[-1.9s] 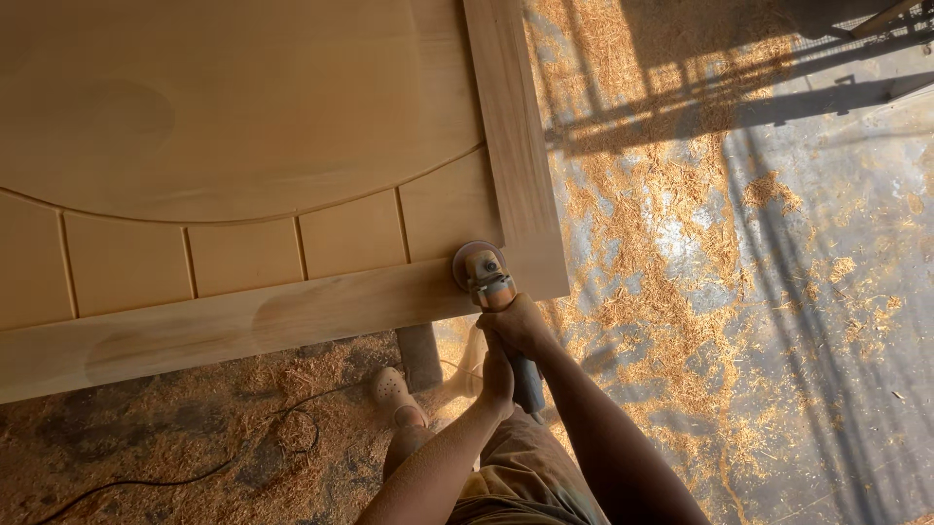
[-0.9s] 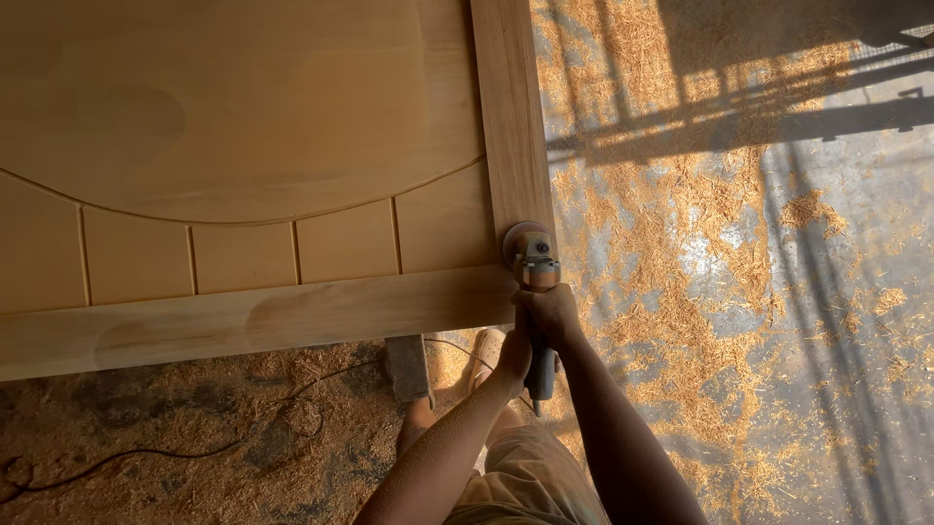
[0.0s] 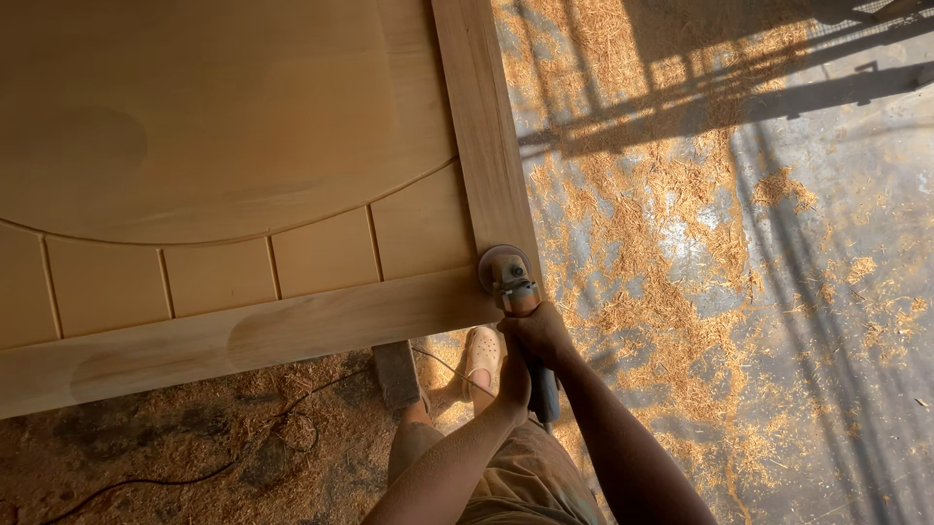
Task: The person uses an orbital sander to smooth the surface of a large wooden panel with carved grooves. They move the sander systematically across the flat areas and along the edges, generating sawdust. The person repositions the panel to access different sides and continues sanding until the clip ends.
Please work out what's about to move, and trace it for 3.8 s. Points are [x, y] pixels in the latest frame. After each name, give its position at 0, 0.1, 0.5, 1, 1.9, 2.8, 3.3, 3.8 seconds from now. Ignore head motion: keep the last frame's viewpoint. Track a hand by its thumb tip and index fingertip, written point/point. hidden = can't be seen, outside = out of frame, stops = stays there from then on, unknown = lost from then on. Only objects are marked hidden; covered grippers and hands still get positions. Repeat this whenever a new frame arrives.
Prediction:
corded angle grinder with sanding disc: [520, 303] [542, 307] [515, 302] [522, 303] [389, 317] [546, 303] [520, 297] [375, 298]
left hand: [513, 329]/[547, 354] [528, 329]/[561, 356] [507, 330]/[541, 354] [510, 327]/[542, 355] [383, 350]/[422, 353] [523, 323]/[551, 344] [493, 316]/[527, 343] [359, 326]/[405, 348]
right hand: [503, 326]/[513, 324] [521, 324]/[530, 325] [506, 324]/[515, 325] [501, 319]/[508, 314] [372, 344]/[392, 340] [524, 318]/[531, 320] [495, 311]/[501, 308] [355, 320]/[371, 323]

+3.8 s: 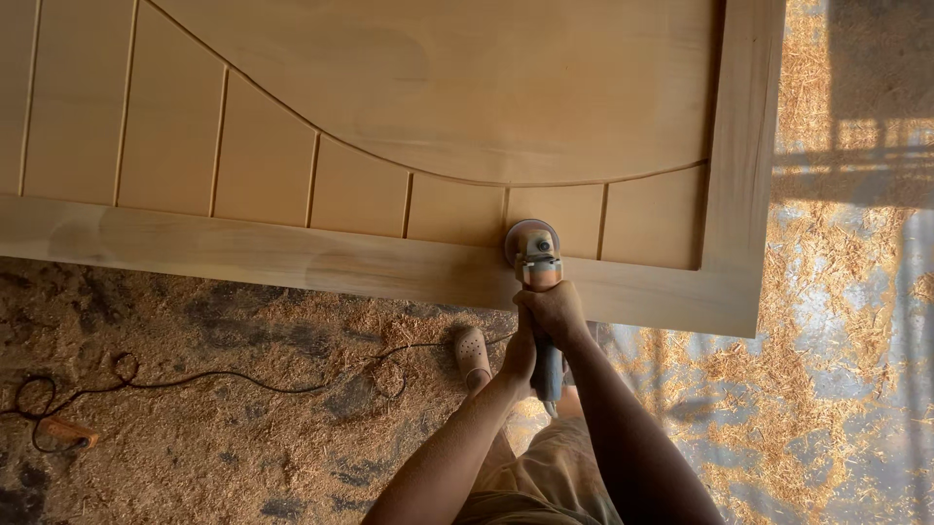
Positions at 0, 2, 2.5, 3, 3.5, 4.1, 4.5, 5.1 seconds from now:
corded angle grinder with sanding disc: [541, 283] [657, 270] [702, 286] [761, 271] [721, 275] [625, 260] [651, 103] [631, 89]
left hand: [520, 306]/[556, 339] [612, 403]/[598, 401] [597, 427]/[603, 434] [754, 354]/[753, 362] [746, 303]/[724, 291] [658, 267]/[668, 245] [675, 120]/[699, 103] [655, 104]/[685, 83]
right hand: [519, 300]/[530, 306] [650, 292]/[633, 282] [698, 316]/[679, 293] [770, 303]/[759, 290] [737, 300]/[734, 292] [663, 275]/[655, 261] [665, 122]/[667, 119] [644, 110]/[650, 107]

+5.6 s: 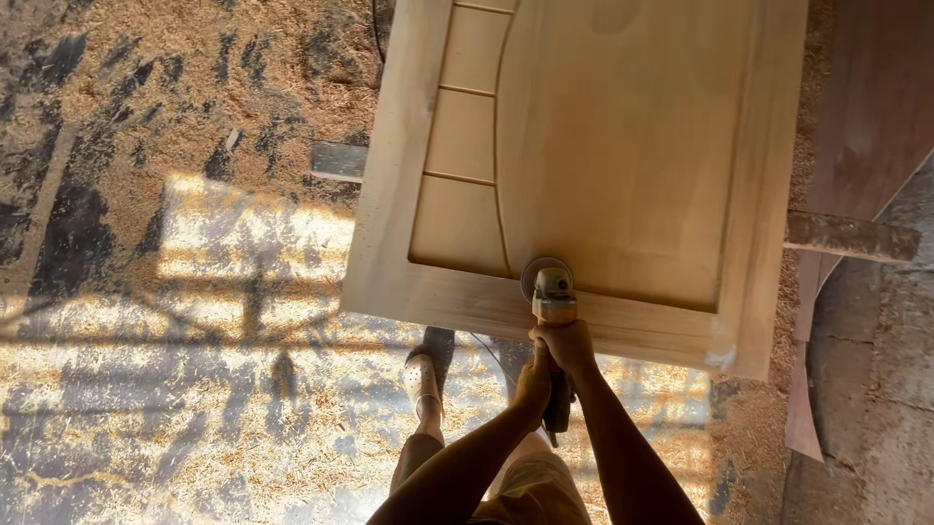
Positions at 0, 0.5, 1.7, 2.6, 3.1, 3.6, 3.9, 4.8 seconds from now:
corded angle grinder with sanding disc: [556, 318] [458, 314] [555, 327] [646, 333] [547, 303] [427, 296] [369, 323] [630, 355]
left hand: [538, 339]/[567, 369] [438, 340]/[470, 370] [535, 356]/[560, 379] [626, 349]/[642, 387] [529, 322]/[552, 352] [409, 322]/[444, 347] [366, 358]/[396, 361] [612, 375]/[629, 412]
right hand: [535, 331]/[543, 340] [437, 330]/[448, 340] [542, 341]/[553, 342] [624, 341]/[624, 345] [526, 314]/[532, 320] [404, 311]/[416, 315] [354, 348]/[366, 339] [609, 365]/[609, 365]

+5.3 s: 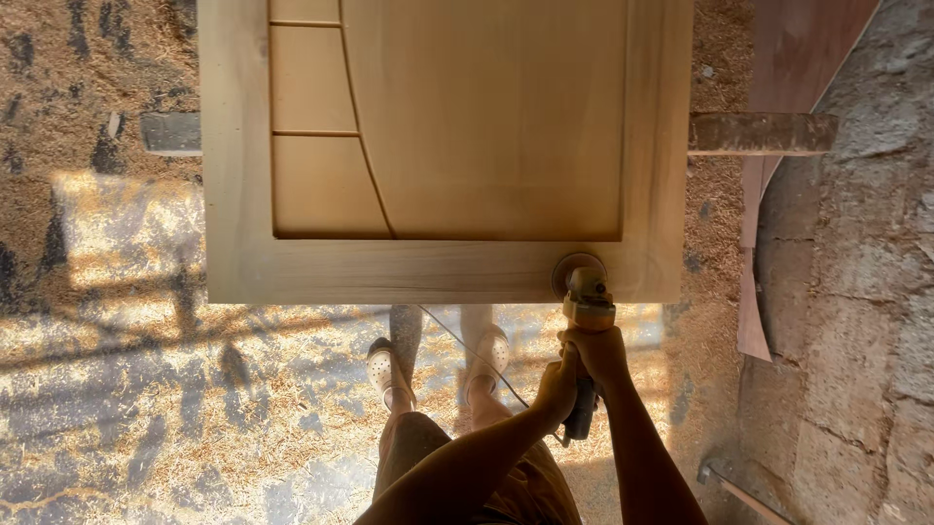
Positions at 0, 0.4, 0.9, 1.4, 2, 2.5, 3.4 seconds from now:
corded angle grinder with sanding disc: [588, 318] [517, 316] [410, 327] [314, 333] [427, 345] [530, 337] [636, 307]
left hand: [570, 343]/[592, 377] [497, 343]/[530, 374] [391, 359]/[430, 385] [305, 368]/[352, 363] [420, 381]/[450, 382] [521, 371]/[544, 391] [622, 330]/[640, 368]
right hand: [564, 336]/[566, 337] [494, 335]/[500, 339] [391, 350]/[400, 352] [290, 364]/[308, 356] [406, 375]/[423, 368] [514, 357]/[525, 358] [615, 322]/[616, 323]

